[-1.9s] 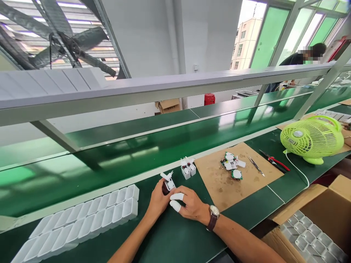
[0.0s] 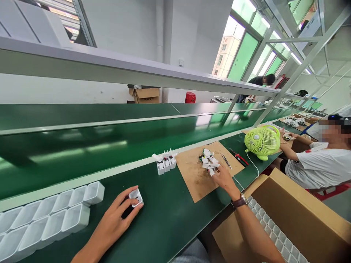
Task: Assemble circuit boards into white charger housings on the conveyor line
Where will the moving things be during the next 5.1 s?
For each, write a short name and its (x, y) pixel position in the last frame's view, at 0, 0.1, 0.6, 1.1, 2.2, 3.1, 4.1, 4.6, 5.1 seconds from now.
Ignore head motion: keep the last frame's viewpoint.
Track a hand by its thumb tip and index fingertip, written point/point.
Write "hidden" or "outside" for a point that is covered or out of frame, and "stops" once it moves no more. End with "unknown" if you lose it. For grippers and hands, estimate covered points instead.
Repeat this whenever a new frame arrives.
white charger housing: (135, 197) (136, 197) (138, 196) (139, 197) (134, 190) (135, 193) (136, 192) (140, 193) (140, 193)
circuit board with white plug cap: (212, 169) (209, 169) (169, 197) (170, 198) (148, 179) (142, 188) (142, 187) (141, 191) (138, 189)
left hand: (140, 204)/(140, 202) (141, 204)/(140, 202) (141, 203)/(142, 198) (142, 204)/(138, 186) (141, 196)/(131, 179) (137, 197)/(135, 182) (140, 196)/(136, 181) (139, 199)/(141, 182) (131, 192)/(130, 180)
right hand: (213, 171)/(210, 168) (213, 170)/(210, 168) (169, 183)/(168, 185) (175, 206)/(167, 190) (148, 185)/(147, 171) (151, 192)/(141, 178) (152, 192)/(142, 175) (152, 188)/(141, 184) (148, 195)/(137, 189)

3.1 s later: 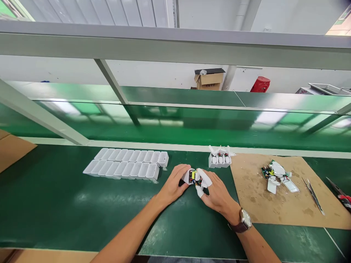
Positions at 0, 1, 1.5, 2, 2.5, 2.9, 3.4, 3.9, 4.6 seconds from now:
white charger housing: (188, 176) (189, 177) (192, 180) (191, 179) (193, 177) (189, 176) (192, 177) (195, 177) (199, 170)
circuit board with white plug cap: (196, 178) (196, 177) (195, 180) (191, 174) (192, 175) (188, 174) hidden hidden (199, 166)
left hand: (189, 181)/(191, 167) (191, 182)/(192, 167) (190, 184)/(195, 170) (185, 175)/(185, 162) (189, 182)/(182, 162) (186, 178)/(185, 172) (189, 180)/(183, 164) (193, 185)/(185, 166) (198, 181)/(195, 167)
right hand: (202, 185)/(197, 168) (202, 185)/(198, 166) (204, 182)/(196, 174) (198, 185)/(191, 176) (198, 183)/(192, 176) (195, 185)/(191, 176) (196, 182)/(194, 172) (200, 175)/(194, 177) (233, 167)/(233, 160)

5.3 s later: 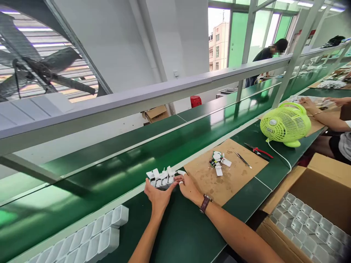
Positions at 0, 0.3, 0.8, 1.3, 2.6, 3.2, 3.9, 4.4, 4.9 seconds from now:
row of assembled white chargers: (162, 180) (159, 177) (142, 163) (123, 175) stops
white charger housing: (121, 216) (121, 216) (121, 216) (121, 216) (156, 206) (153, 208) stops
circuit board with white plug cap: hidden hidden hidden (224, 161) (220, 154) (173, 194) (170, 189) (160, 201) (158, 202)
left hand: (173, 181)/(146, 178) (169, 176)/(146, 172) (154, 160)/(129, 164) unknown
right hand: (181, 184)/(175, 178) (179, 190)/(174, 180) (177, 194)/(172, 189) (178, 193)/(174, 191) (214, 155)/(212, 147) (172, 196)/(169, 187) (173, 192)/(167, 182) (167, 205)/(156, 196) (167, 206)/(154, 197)

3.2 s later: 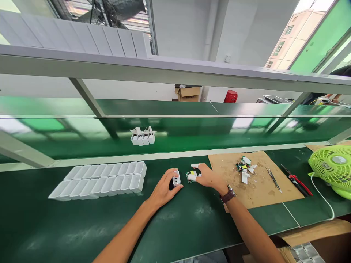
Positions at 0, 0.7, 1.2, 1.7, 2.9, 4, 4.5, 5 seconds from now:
white charger housing: (176, 178) (176, 178) (179, 177) (177, 177) (183, 178) (177, 176) stops
circuit board with white plug cap: (192, 175) (195, 170) (188, 177) (185, 177) (186, 178) (176, 173) (177, 173) (177, 168)
left hand: (179, 185)/(178, 176) (181, 187)/(173, 165) (181, 182)/(179, 168) (180, 181)/(181, 168) (183, 184)/(184, 171) (173, 175)/(169, 163) (174, 175)/(170, 163) (178, 180)/(170, 163)
right hand: (192, 177)/(191, 167) (198, 175)/(195, 163) (193, 183)/(189, 171) (192, 184)/(187, 171) (187, 185)/(185, 172) (182, 182)/(176, 176) (182, 182)/(179, 173) (182, 181)/(178, 173)

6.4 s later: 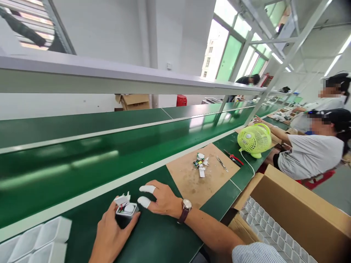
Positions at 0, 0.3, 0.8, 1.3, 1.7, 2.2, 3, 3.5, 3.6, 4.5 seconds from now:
white charger housing: (127, 210) (127, 212) (133, 209) (123, 211) (126, 211) (124, 211) (122, 211) (122, 211) (122, 210) (117, 213)
metal tweezers: (222, 164) (222, 164) (216, 157) (155, 203) (152, 202) (148, 205) (145, 207) stops
left hand: (136, 211)/(125, 202) (135, 211)/(122, 202) (134, 214)/(126, 203) (126, 217)/(107, 208) (128, 219)/(108, 209) (127, 218)/(105, 210) (126, 217)/(105, 209) (126, 216)/(103, 209) (127, 216)/(103, 209) (123, 215)/(100, 211)
right hand: (142, 200)/(141, 188) (208, 161)/(206, 155) (214, 159)/(212, 154) (154, 205)/(141, 203) (151, 207)/(154, 215) (150, 208)/(148, 215) (149, 207)/(149, 217) (151, 206)/(149, 216) (151, 205)/(150, 216) (147, 208)/(146, 213)

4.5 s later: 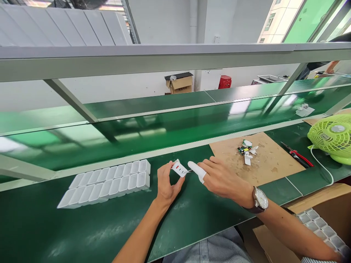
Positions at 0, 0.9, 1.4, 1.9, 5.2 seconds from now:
white charger housing: (179, 169) (175, 173) (174, 172) (173, 172) (189, 169)
metal tweezers: (196, 172) (191, 175) (191, 174) (197, 167) (281, 152)
left hand: (181, 172)/(171, 163) (177, 172)/(171, 169) (177, 172)/(172, 169) (179, 169)/(168, 167) (184, 159)/(167, 142)
right hand: (202, 173)/(200, 176) (199, 178)/(193, 177) (198, 179)/(194, 183) (204, 171)/(198, 158) (217, 144)/(212, 139)

